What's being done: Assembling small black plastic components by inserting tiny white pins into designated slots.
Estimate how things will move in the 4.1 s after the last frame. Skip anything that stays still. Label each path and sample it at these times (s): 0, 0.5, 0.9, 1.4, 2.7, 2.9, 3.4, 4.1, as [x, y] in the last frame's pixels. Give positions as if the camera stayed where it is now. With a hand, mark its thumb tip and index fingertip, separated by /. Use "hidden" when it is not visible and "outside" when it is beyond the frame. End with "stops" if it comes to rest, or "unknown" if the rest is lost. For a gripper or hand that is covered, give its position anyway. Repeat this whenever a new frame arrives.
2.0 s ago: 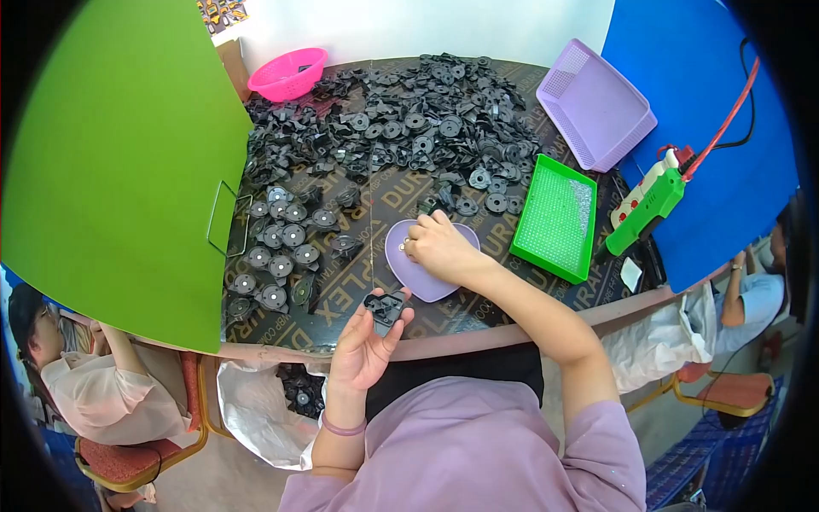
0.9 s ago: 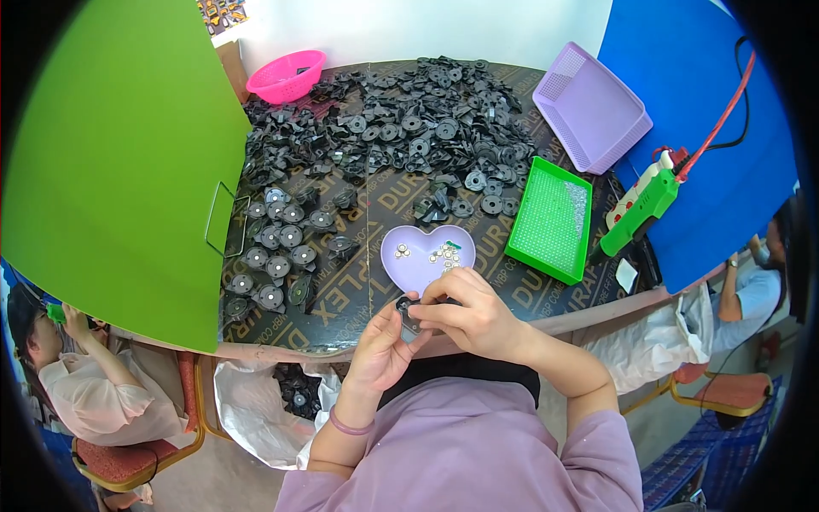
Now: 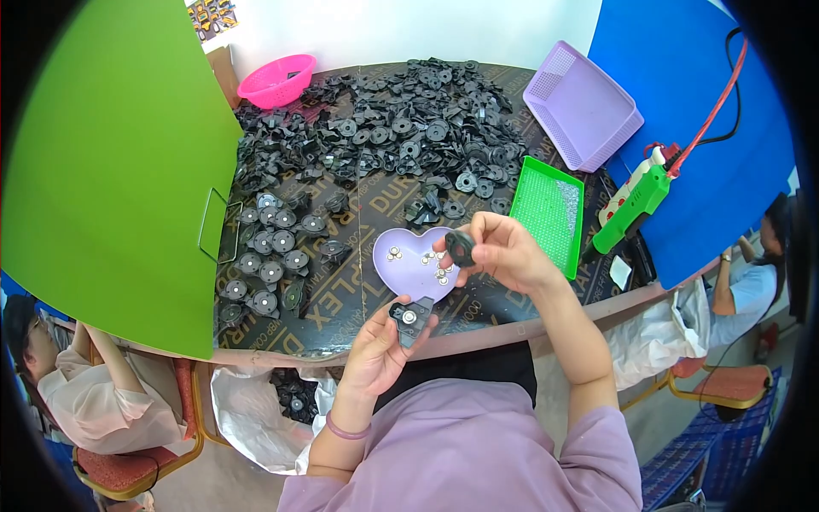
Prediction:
black plastic base: [411, 320] [415, 337] [403, 338] [354, 205] [340, 228] stops
black plastic base: hidden hidden hidden hidden [387, 313] [369, 312] [369, 318] [406, 314]
black plastic disc: [459, 248] [418, 327] [403, 330] [355, 201] [339, 225] stops
left hand: [387, 319]/[407, 297] [400, 325]/[420, 304] [392, 326]/[410, 306] [352, 308]/[368, 283] [376, 322]/[376, 290] [350, 322]/[357, 291] [336, 320]/[363, 297] [383, 315]/[402, 294]
right hand: [474, 248]/[473, 242] [434, 355]/[414, 311] [426, 359]/[408, 313] [367, 229]/[365, 219] [421, 290]/[419, 273] [402, 255]/[399, 248] [423, 266]/[428, 258] [440, 255]/[434, 246]

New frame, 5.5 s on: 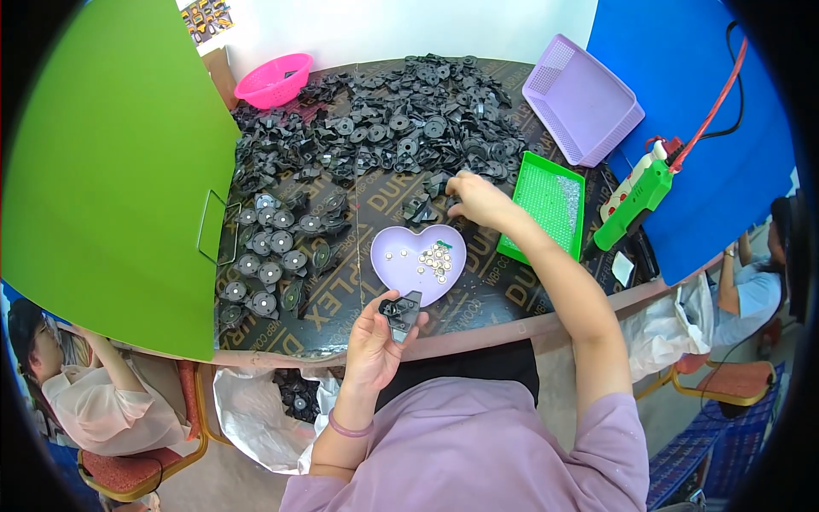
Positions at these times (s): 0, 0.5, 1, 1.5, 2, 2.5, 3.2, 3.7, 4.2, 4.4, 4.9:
black plastic base: [401, 312] [403, 321] [412, 326] [413, 325] [416, 326] [424, 326] [424, 350] [424, 348] [393, 295] [382, 267] [360, 216]
black plastic disc: [454, 205] [445, 219] [450, 237] [455, 258] [461, 283] [454, 294] [424, 340] [423, 338] [394, 289] [382, 262] [360, 212]
small silvery pin: hidden hidden hidden [418, 325] [417, 324] [425, 323] [427, 339] hidden hidden hidden hidden
left hand: [375, 313]/[394, 291] [380, 324]/[399, 302] [398, 325]/[413, 306] [397, 324]/[413, 304] [396, 330]/[410, 304] [403, 333]/[413, 308] [407, 343]/[419, 316] [405, 346]/[411, 321] [376, 319]/[384, 287] [353, 310]/[363, 286] [351, 316]/[355, 298]
right hand: [456, 202]/[452, 183] [440, 223]/[427, 209] [432, 343]/[423, 320] [448, 337]/[434, 325] [463, 307]/[445, 289] [462, 301]/[465, 278] [456, 352]/[447, 341] [457, 352]/[453, 340] [420, 315]/[404, 294] [372, 220]/[369, 215] [399, 178]/[401, 175]

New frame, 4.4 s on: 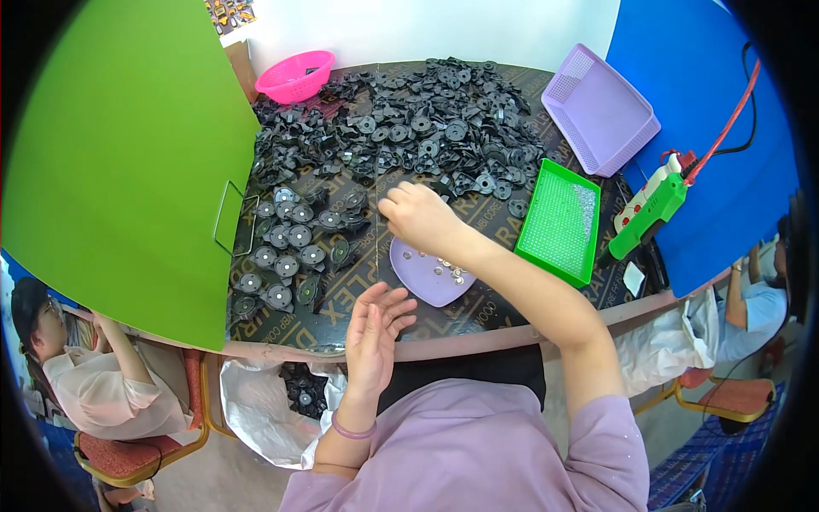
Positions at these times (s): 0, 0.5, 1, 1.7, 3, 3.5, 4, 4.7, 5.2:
black plastic base: [404, 265] [383, 213] stops
black plastic base: hidden hidden [411, 297] [408, 312] [409, 312] [421, 313] [429, 320] [431, 323] [423, 317]
black plastic disc: [404, 259] [383, 209] stops
black plastic disc: [503, 189] [503, 189] [503, 189] [503, 189] hidden [489, 205] [491, 208] [441, 273] [430, 322]
small silvery pin: hidden hidden hidden hidden [409, 310] [420, 313] [429, 320] [431, 323] hidden
left hand: [372, 306]/[381, 283] [369, 313]/[373, 294] [408, 312]/[405, 282] [385, 315]/[395, 288] [383, 313]/[400, 288] [394, 312]/[415, 289] [400, 312]/[426, 295] [405, 318]/[427, 297] [411, 322]/[423, 298]
right hand: [393, 219]/[390, 213] [420, 178]/[422, 176] [434, 310]/[429, 295] [436, 270]/[440, 265] [488, 188]/[493, 172] [493, 207]/[487, 191] [497, 216]/[486, 194] [464, 280]/[450, 269] [450, 345]/[444, 323]

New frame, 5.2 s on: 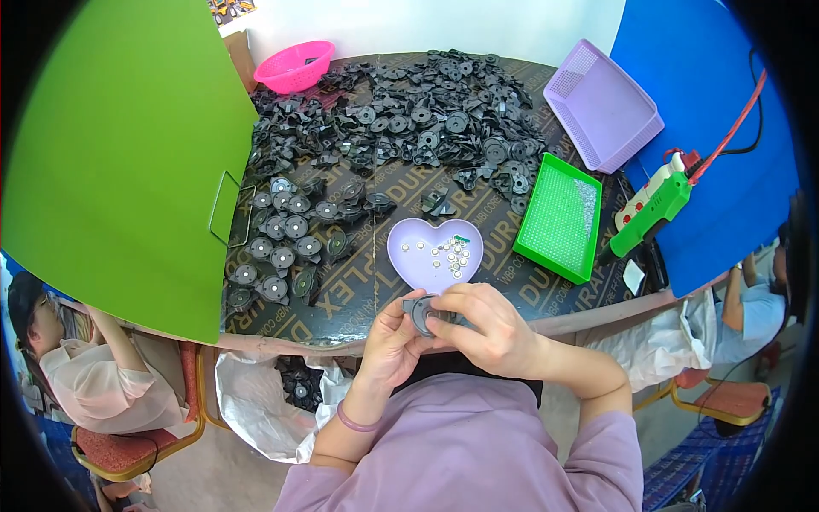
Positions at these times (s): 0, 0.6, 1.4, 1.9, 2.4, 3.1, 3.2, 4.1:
black plastic base: [420, 311] [404, 252] [385, 180] stops
black plastic base: hidden hidden hidden [409, 300] [393, 299] [425, 317] [425, 319] [417, 313]
black plastic disc: [426, 316] [404, 238] [385, 177] stops
left hand: [407, 316]/[419, 292] [376, 297]/[393, 276] [399, 310]/[404, 288] [408, 317]/[408, 285] [387, 314]/[388, 276] [416, 328]/[419, 292] [414, 329]/[417, 294] [400, 324]/[408, 290]
right hand: [447, 339]/[441, 318] [411, 210]/[415, 200] [446, 204]/[433, 190] [432, 283]/[428, 279] [458, 305]/[451, 286] [437, 319]/[435, 309] [440, 326]/[435, 316] [522, 200]/[522, 191]

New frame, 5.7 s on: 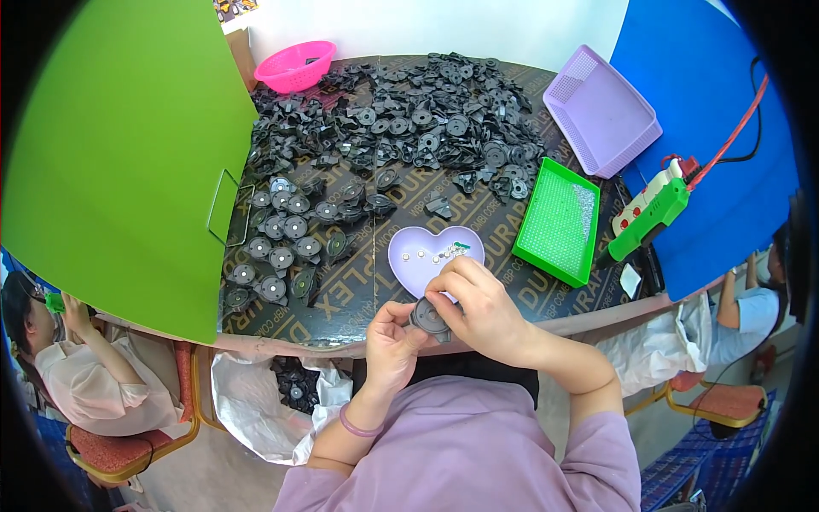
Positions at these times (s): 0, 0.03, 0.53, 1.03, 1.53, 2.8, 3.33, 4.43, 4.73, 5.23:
black plastic base: [433, 325] [433, 325] [419, 321] [417, 322] hidden [381, 232] [375, 243] [376, 285] [367, 288] [366, 233]
black plastic disc: [430, 314] [430, 314] [417, 316] [415, 317] hidden [381, 228] [375, 240] [375, 281] [366, 290] [366, 229]
left hand: [420, 332]/[413, 308] [419, 332]/[412, 308] [410, 330]/[403, 311] [405, 332]/[399, 311] [343, 302]/[346, 290] [390, 309]/[376, 290] [377, 308]/[364, 292] [368, 290]/[365, 266] [361, 301]/[354, 271] [364, 298]/[352, 271]
right hand: [437, 299]/[440, 292] [436, 299]/[439, 291] [437, 353]/[430, 327] [439, 353]/[431, 329] [381, 231]/[381, 228] [399, 230]/[394, 221] [385, 251]/[388, 245] [395, 299]/[395, 285] [397, 311]/[389, 296] [382, 239]/[380, 233]

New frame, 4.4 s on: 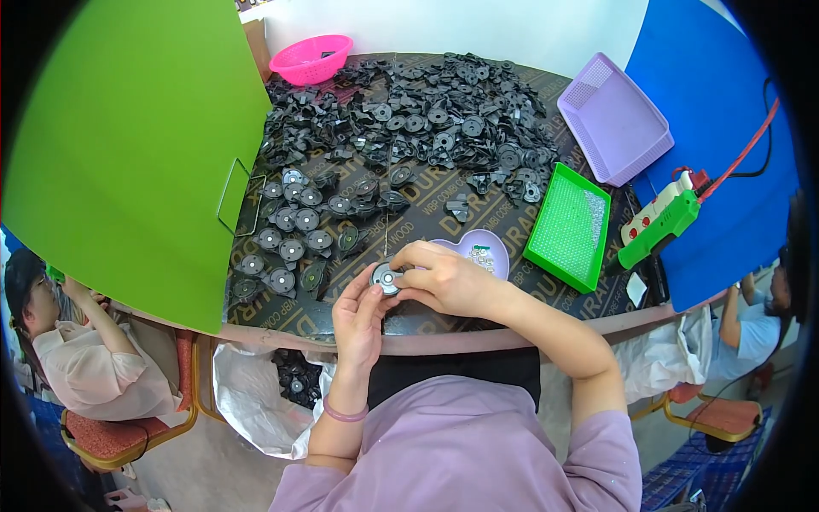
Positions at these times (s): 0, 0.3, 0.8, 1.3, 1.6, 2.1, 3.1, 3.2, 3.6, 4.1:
black plastic base: [388, 282] [379, 284] [379, 229] stops
black plastic base: [457, 209] [457, 209] [457, 209] [454, 209] [456, 208] [405, 296] [420, 306] [428, 310] [440, 316] [439, 313]
black plastic disc: [386, 278] [378, 286] [379, 225] stops
left hand: [378, 286]/[376, 263] [370, 297]/[365, 267] [374, 294]/[363, 266] [384, 300]/[378, 274] [394, 300]/[385, 273] [410, 296]/[409, 265] [395, 296]/[414, 279] [404, 296]/[426, 280] [417, 306]/[438, 293] [409, 305]/[431, 291]
right hand: [405, 297]/[406, 283] [407, 308]/[400, 293] [393, 236]/[391, 230] [457, 218]/[451, 203] [459, 220]/[452, 197] [407, 290]/[404, 290] [445, 304]/[446, 291] [437, 322]/[436, 306] [454, 322]/[450, 305] [463, 282]/[458, 259]

